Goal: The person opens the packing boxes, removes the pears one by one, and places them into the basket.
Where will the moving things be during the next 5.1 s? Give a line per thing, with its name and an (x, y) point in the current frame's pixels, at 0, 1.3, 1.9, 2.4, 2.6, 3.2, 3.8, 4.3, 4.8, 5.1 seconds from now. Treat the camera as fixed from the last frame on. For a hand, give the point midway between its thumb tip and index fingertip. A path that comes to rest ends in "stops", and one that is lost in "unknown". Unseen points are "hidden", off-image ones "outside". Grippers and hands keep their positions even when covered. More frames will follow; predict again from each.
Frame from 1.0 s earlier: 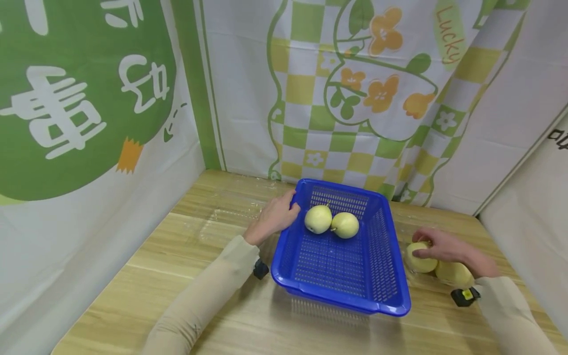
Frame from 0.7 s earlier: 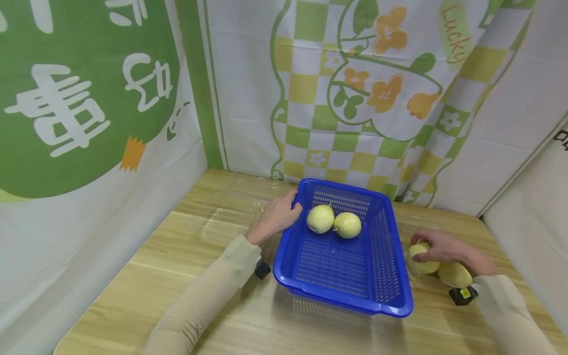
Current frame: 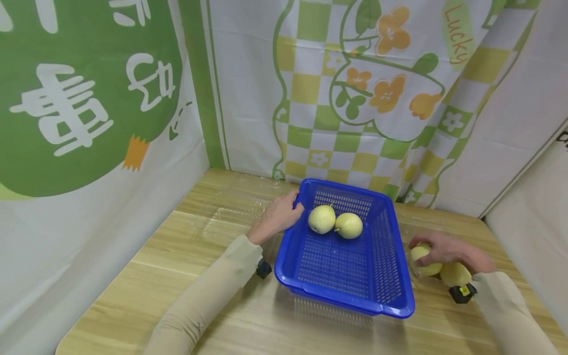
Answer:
pale yellow pear: (426, 259) (432, 245) (434, 230) (431, 221) (428, 218) (413, 212) (391, 208) (369, 208) (349, 209) (336, 216)
right hand: (401, 254) (410, 235) (414, 220) (410, 213) (408, 212) (394, 204) (373, 203) (351, 205) (332, 206) (319, 214)

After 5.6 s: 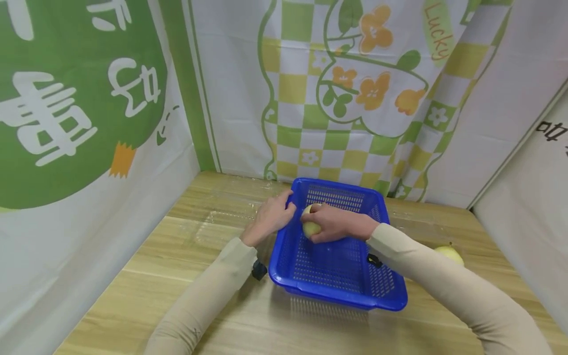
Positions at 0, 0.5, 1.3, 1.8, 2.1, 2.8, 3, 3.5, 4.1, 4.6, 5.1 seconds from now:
pale yellow pear: (313, 228) (311, 238) stops
right hand: (298, 229) (294, 237) (289, 235) (298, 225) (306, 222) (324, 213) (331, 208) (350, 205) (380, 214) (402, 233) (415, 248)

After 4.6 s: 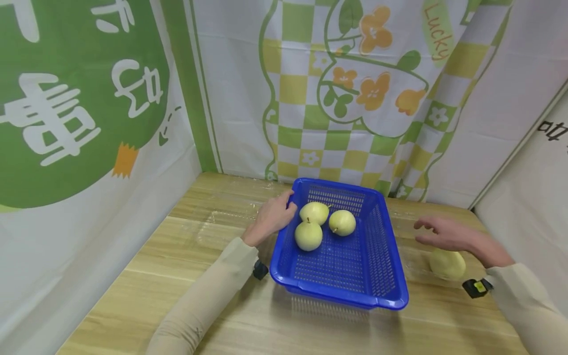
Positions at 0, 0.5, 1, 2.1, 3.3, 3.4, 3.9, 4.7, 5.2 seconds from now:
pale yellow pear: (447, 263) (447, 263) (447, 263) (448, 268) (446, 270) (446, 269) (448, 259) (425, 229) (411, 211)
right hand: (403, 232) (415, 247) (418, 249) (417, 265) (412, 261) (412, 260) (413, 248) (397, 226) (386, 208)

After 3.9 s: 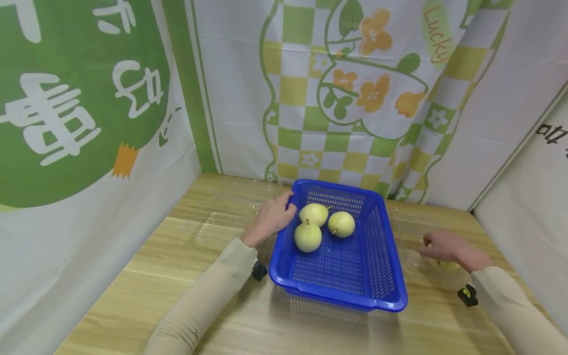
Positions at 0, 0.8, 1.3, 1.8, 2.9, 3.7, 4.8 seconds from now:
pale yellow pear: (447, 260) (425, 231) (411, 213) (392, 213) (365, 216) (342, 225) (339, 253)
right hand: (412, 249) (397, 227) (385, 209) (367, 206) (338, 211) (317, 221) (312, 251)

